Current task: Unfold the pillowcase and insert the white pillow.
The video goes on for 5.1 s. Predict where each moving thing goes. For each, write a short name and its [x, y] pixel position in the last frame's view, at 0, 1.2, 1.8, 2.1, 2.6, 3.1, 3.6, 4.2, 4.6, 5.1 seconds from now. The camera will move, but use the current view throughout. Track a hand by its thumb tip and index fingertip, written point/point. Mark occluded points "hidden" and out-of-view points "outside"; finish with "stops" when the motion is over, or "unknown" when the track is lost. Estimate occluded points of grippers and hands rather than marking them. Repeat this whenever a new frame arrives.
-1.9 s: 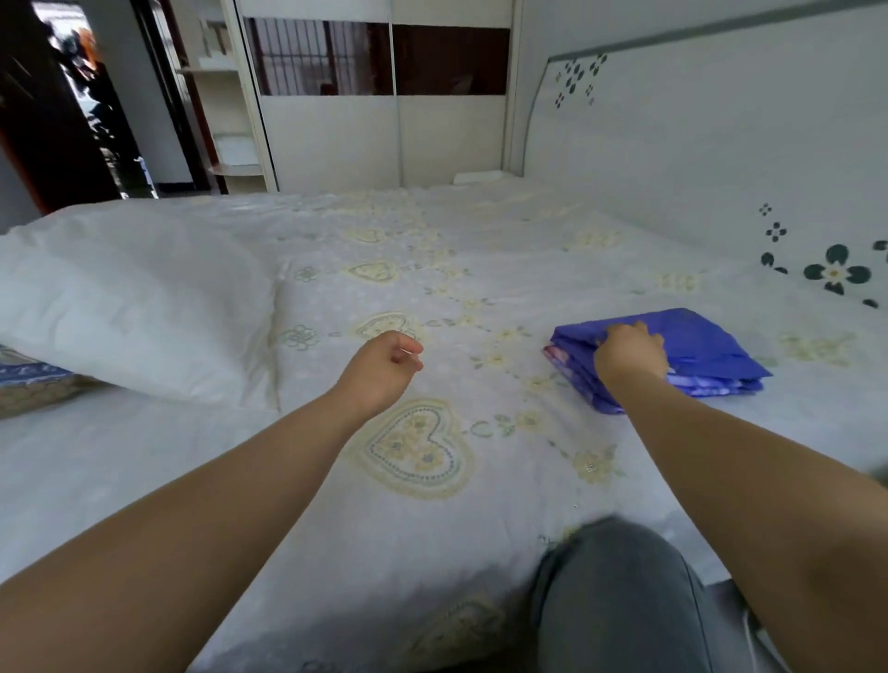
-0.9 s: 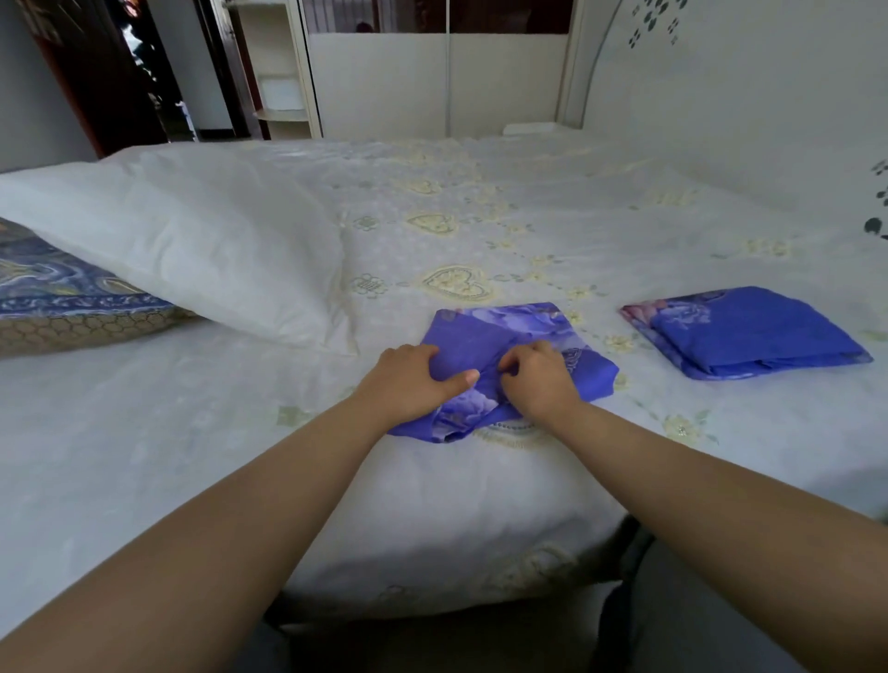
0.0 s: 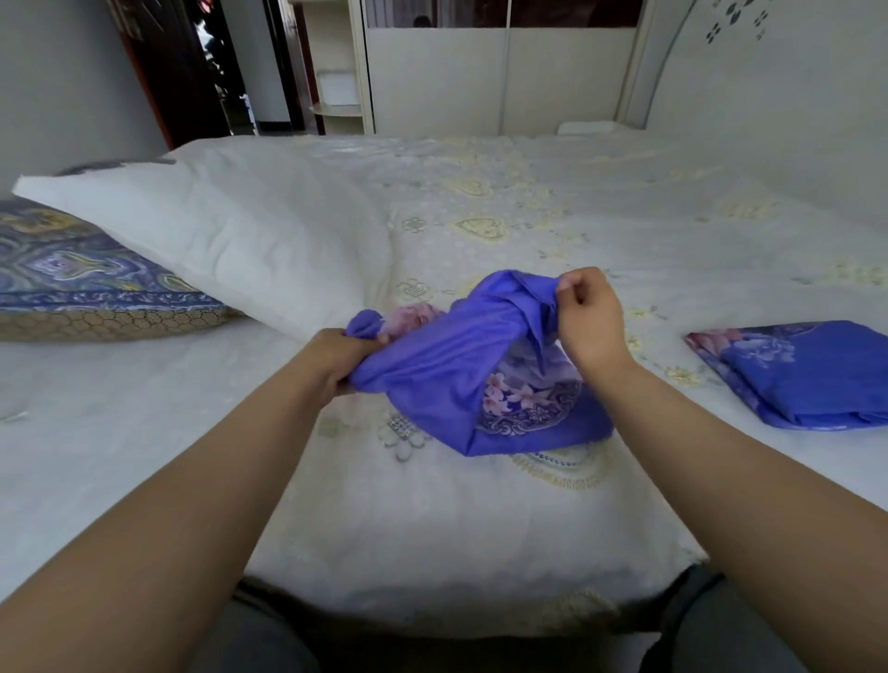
purple floral pillowcase: [479, 364] [416, 407] [392, 436] [412, 518] [402, 463] [386, 423] [339, 379] [325, 391] [345, 390] [345, 390]
white pillow: [250, 233] [250, 233] [250, 233] [250, 233] [250, 233] [250, 233] [250, 233] [250, 233] [265, 228] [311, 149]
left hand: [382, 334]/[374, 333] [448, 505]/[428, 459] [249, 314]/[231, 369] [391, 412]/[343, 452] [354, 367]/[364, 353] [364, 344]/[368, 360] [291, 246]/[297, 247] [272, 276]/[217, 281] [290, 236]/[251, 269] [288, 152]/[283, 106]
right hand: [569, 281]/[560, 284] [497, 473]/[473, 395] [515, 414]/[510, 415] [458, 475]/[432, 469] [448, 424]/[475, 370] [471, 304]/[472, 290] [411, 378]/[403, 369] [379, 350]/[398, 371] [379, 278]/[380, 262] [446, 196]/[435, 256]

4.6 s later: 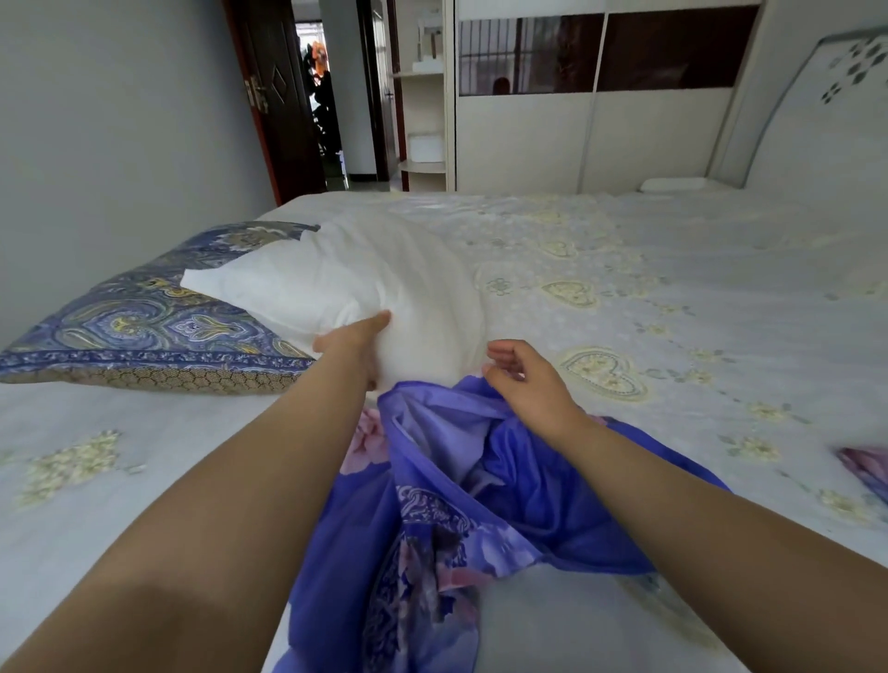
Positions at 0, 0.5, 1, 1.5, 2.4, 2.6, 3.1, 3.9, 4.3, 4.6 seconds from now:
purple floral pillowcase: [451, 493] [451, 493] [451, 493] [451, 493] [451, 493] [451, 493] [451, 493] [451, 493] [431, 549] [418, 536]
white pillow: [368, 294] [427, 228] [670, 307] outside outside outside [840, 436] [832, 465] [778, 469] [744, 494]
left hand: [397, 311]/[353, 335] [416, 243]/[414, 199] [459, 296]/[450, 284] [601, 498]/[644, 395] [645, 534]/[673, 390] [644, 518]/[641, 369] [624, 468]/[609, 431] [576, 376]/[539, 373] [422, 400]/[421, 420] [395, 353]/[411, 357]
right hand: [487, 364]/[487, 346] [561, 282]/[536, 335] [732, 268]/[825, 241] [667, 431]/[705, 377] [684, 454]/[663, 449] [664, 485]/[650, 463] [622, 456]/[599, 367] [640, 470]/[620, 400] [591, 419]/[584, 344] [548, 438]/[541, 368]

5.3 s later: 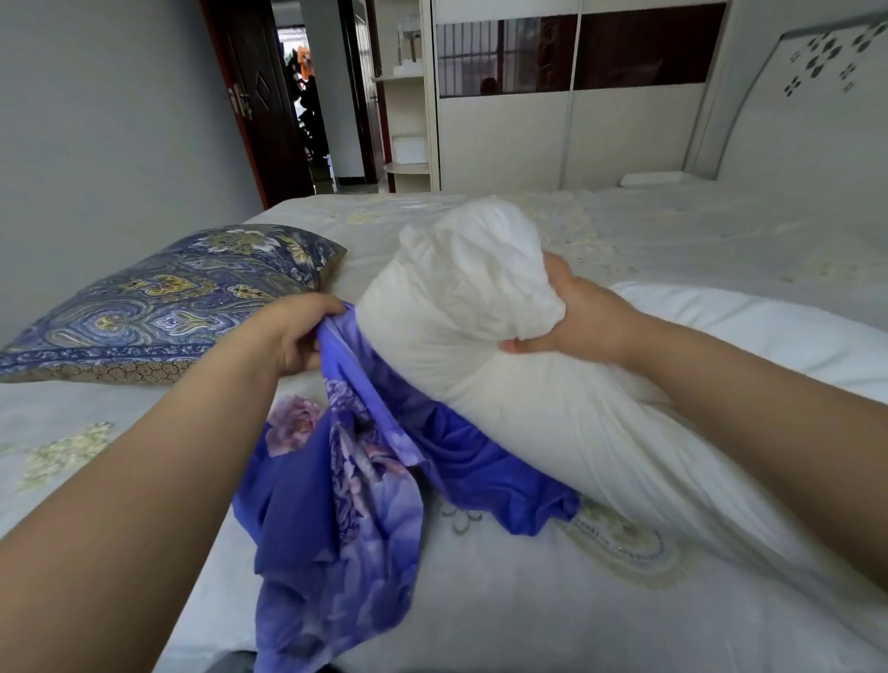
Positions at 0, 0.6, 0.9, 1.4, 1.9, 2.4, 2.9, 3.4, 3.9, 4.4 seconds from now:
purple floral pillowcase: [368, 465] [319, 519] [350, 461] [355, 446] [398, 361] [413, 368] [407, 361] [384, 380] [465, 299] [388, 317]
white pillow: [645, 409] [646, 436] [650, 454] [654, 455] [611, 418] [571, 504] [554, 502] [517, 515] [567, 493] [561, 503]
left hand: [345, 320]/[351, 325] [396, 324]/[385, 336] [454, 329]/[472, 343] [416, 329]/[419, 338] [342, 348]/[330, 345] [425, 419]/[399, 444] [415, 381]/[423, 391] [387, 318]/[371, 287] [414, 290]/[427, 277] [470, 326]/[460, 337]
right hand: [499, 341]/[530, 245] [440, 458]/[398, 390] [452, 401]/[450, 347] [465, 369]/[497, 311] [482, 286]/[526, 280] [494, 334]/[533, 339] [499, 327]/[549, 337] [459, 344]/[543, 289] [423, 404]/[449, 354] [397, 396]/[408, 341]

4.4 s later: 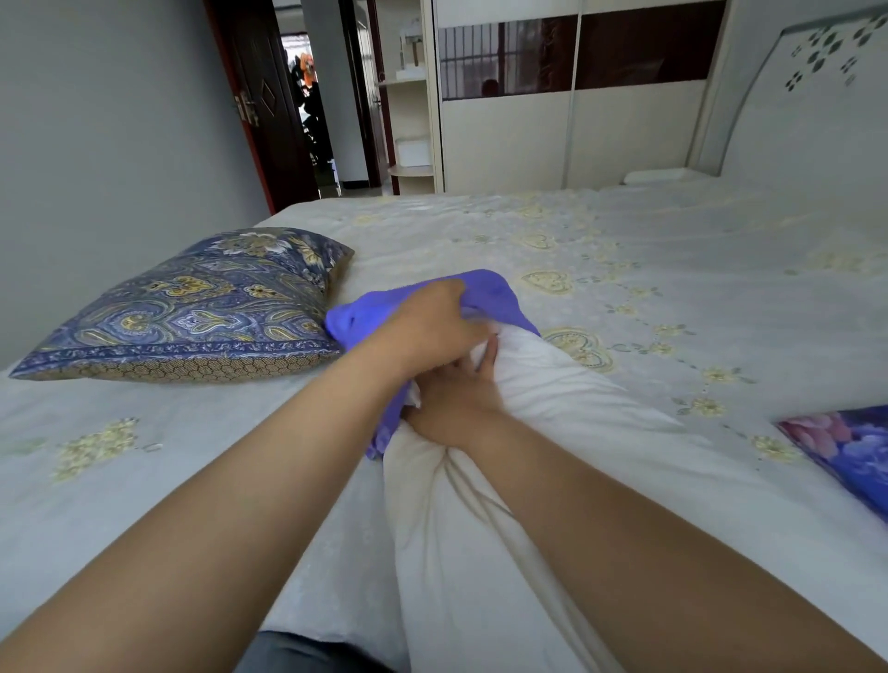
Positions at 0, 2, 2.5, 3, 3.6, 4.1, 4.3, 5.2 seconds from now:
purple floral pillowcase: [402, 308] [390, 310] [391, 325] [369, 336] [436, 355] [385, 355] [411, 340] [403, 365]
white pillow: [569, 486] [522, 545] [509, 545] [496, 529] [508, 536] [519, 545] [515, 537] [489, 510]
left hand: [480, 316]/[470, 327] [531, 297]/[549, 305] [506, 313]/[513, 313] [487, 373]/[504, 373] [415, 374]/[432, 341] [485, 407]/[468, 389] [459, 409]/[452, 382] [391, 261]/[388, 274]
right hand: [409, 386]/[419, 334] [407, 446]/[418, 403] [421, 419]/[435, 359] [505, 380]/[505, 311] [517, 424]/[548, 425] [530, 395]/[511, 376] [523, 420]/[540, 406] [523, 385]/[501, 334]

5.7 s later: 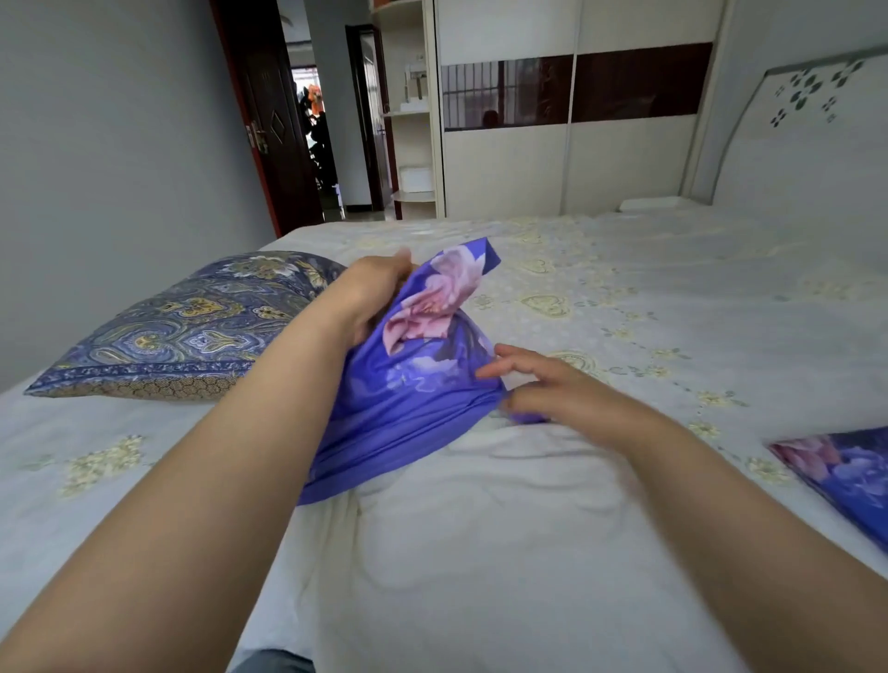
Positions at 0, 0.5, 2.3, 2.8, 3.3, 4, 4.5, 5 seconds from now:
purple floral pillowcase: [409, 382] [398, 396] [436, 443] [448, 455] [432, 456] [401, 470] [403, 477] [393, 438]
white pillow: [486, 520] [471, 524] [497, 557] [502, 567] [492, 579] [490, 588] [479, 591] [469, 563]
left hand: [416, 252]/[433, 288] [391, 328]/[392, 336] [463, 367]/[470, 381] [512, 364]/[492, 388] [474, 337]/[456, 361] [420, 417]/[419, 406] [413, 408]/[427, 418] [455, 339]/[412, 343]
right hand: [494, 405]/[474, 377] [467, 313]/[475, 346] unknown

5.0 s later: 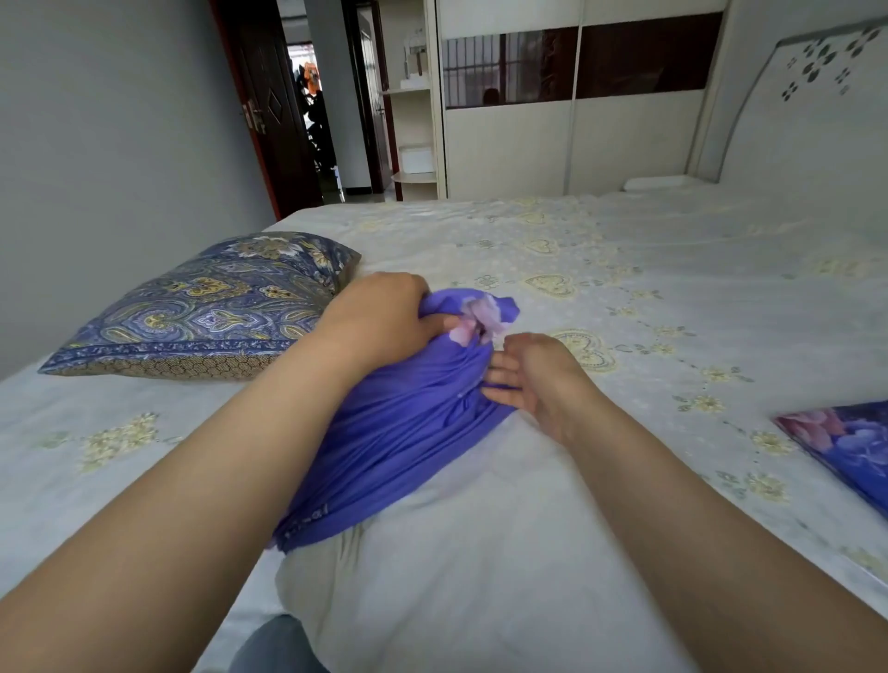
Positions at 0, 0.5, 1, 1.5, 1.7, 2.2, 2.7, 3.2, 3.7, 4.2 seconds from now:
purple floral pillowcase: [402, 409] [391, 390] [380, 387] [420, 377] [418, 396] [425, 400] [441, 327] [446, 327] [445, 328] [438, 332]
white pillow: [479, 527] [484, 505] [493, 518] [490, 515] [512, 542] [520, 537] [603, 434] [608, 427] [603, 419] [589, 419]
left hand: [463, 310]/[420, 315] [402, 295]/[388, 312] [326, 277]/[313, 286] [388, 278]/[379, 294] [364, 277]/[359, 285] [444, 307]/[423, 279] [465, 437]/[439, 401] [438, 374]/[408, 354] [444, 400]/[441, 406] [438, 395]/[440, 412]
right hand: [499, 346]/[490, 341] [504, 362]/[494, 370] [523, 444]/[585, 454] [516, 406]/[476, 393] [510, 469]/[561, 466] [515, 442]/[513, 420] [535, 349]/[519, 332] [467, 419]/[462, 348] [460, 420]/[463, 373] [444, 380]/[429, 369]

